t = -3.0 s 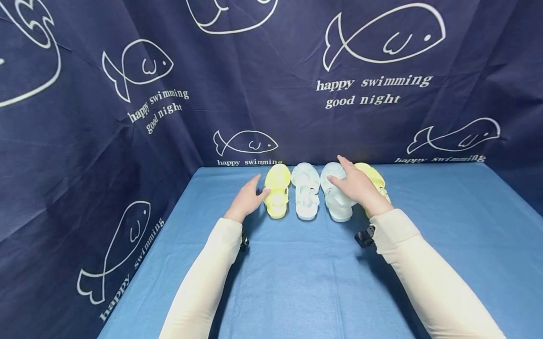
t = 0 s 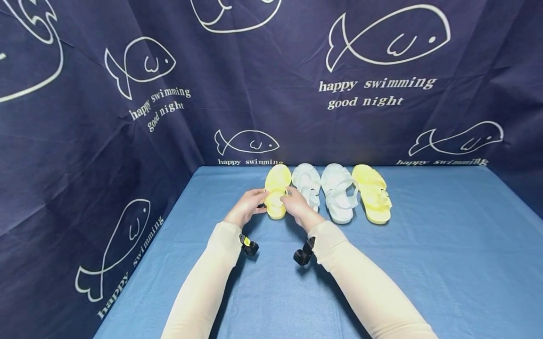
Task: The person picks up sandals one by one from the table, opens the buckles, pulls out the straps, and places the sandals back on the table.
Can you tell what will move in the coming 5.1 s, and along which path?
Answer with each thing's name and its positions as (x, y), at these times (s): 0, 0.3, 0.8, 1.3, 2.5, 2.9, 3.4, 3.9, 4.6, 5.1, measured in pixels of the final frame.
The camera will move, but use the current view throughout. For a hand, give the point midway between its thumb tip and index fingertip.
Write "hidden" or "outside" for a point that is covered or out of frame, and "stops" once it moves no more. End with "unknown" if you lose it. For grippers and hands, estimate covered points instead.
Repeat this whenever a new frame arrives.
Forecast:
yellow sandal: (277, 191) (277, 192) (276, 193) (275, 196) (273, 203) (273, 205) stops
left hand: (273, 191) (272, 192) (272, 193) (270, 196) (268, 205) (267, 209) (267, 210) stops
right hand: (289, 193) (289, 193) (288, 195) (288, 197) (286, 206) (285, 210) stops

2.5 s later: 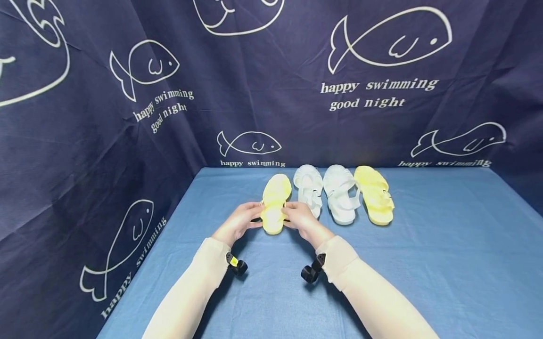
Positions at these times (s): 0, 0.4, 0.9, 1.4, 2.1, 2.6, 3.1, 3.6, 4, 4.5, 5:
right hand: (288, 207) (287, 211) (286, 213) (286, 217) (286, 216) (287, 214) (285, 201) (279, 193) (266, 190) (263, 199) (265, 207)

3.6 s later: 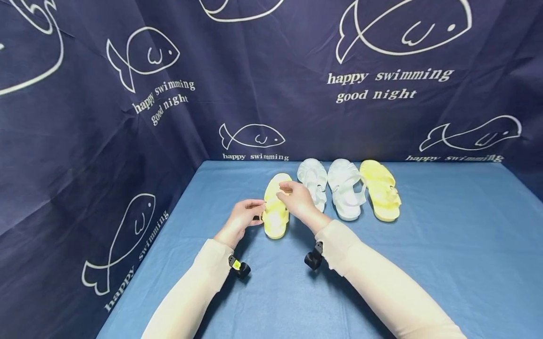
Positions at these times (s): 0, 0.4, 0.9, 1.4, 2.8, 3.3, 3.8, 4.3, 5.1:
right hand: (283, 189) (269, 186) (266, 195) (268, 203) (271, 208) stops

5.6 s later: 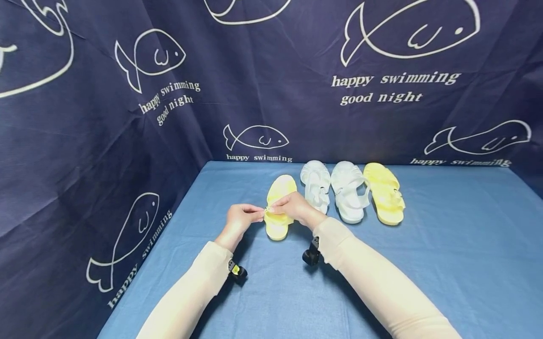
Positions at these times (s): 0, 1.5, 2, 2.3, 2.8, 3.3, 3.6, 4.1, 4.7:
left hand: (269, 213) (270, 208) (271, 208) (271, 208) (271, 207) stops

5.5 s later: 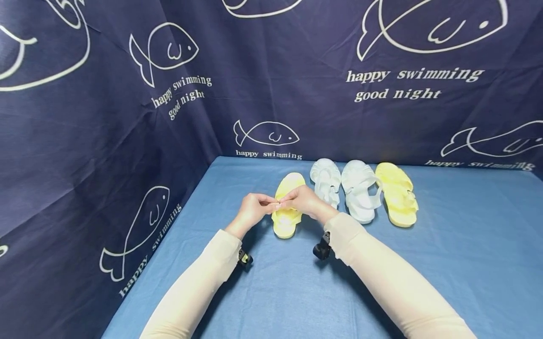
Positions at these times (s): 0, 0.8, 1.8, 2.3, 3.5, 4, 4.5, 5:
right hand: (285, 205) (287, 207) (286, 209) (293, 207) (306, 204) (306, 198) (297, 187) (291, 187)

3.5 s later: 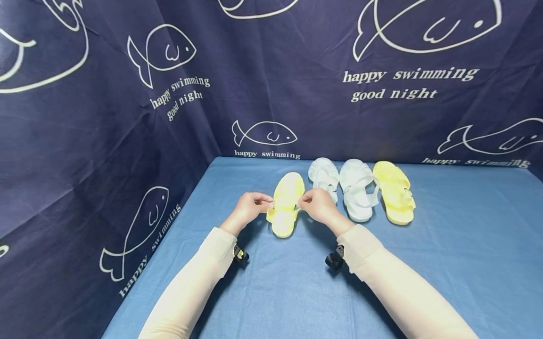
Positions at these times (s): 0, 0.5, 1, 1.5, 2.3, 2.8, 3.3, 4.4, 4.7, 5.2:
right hand: (304, 204) (304, 198) (295, 186) (289, 187) (284, 191) (286, 190) (286, 190) (293, 185) (297, 187) (301, 195)

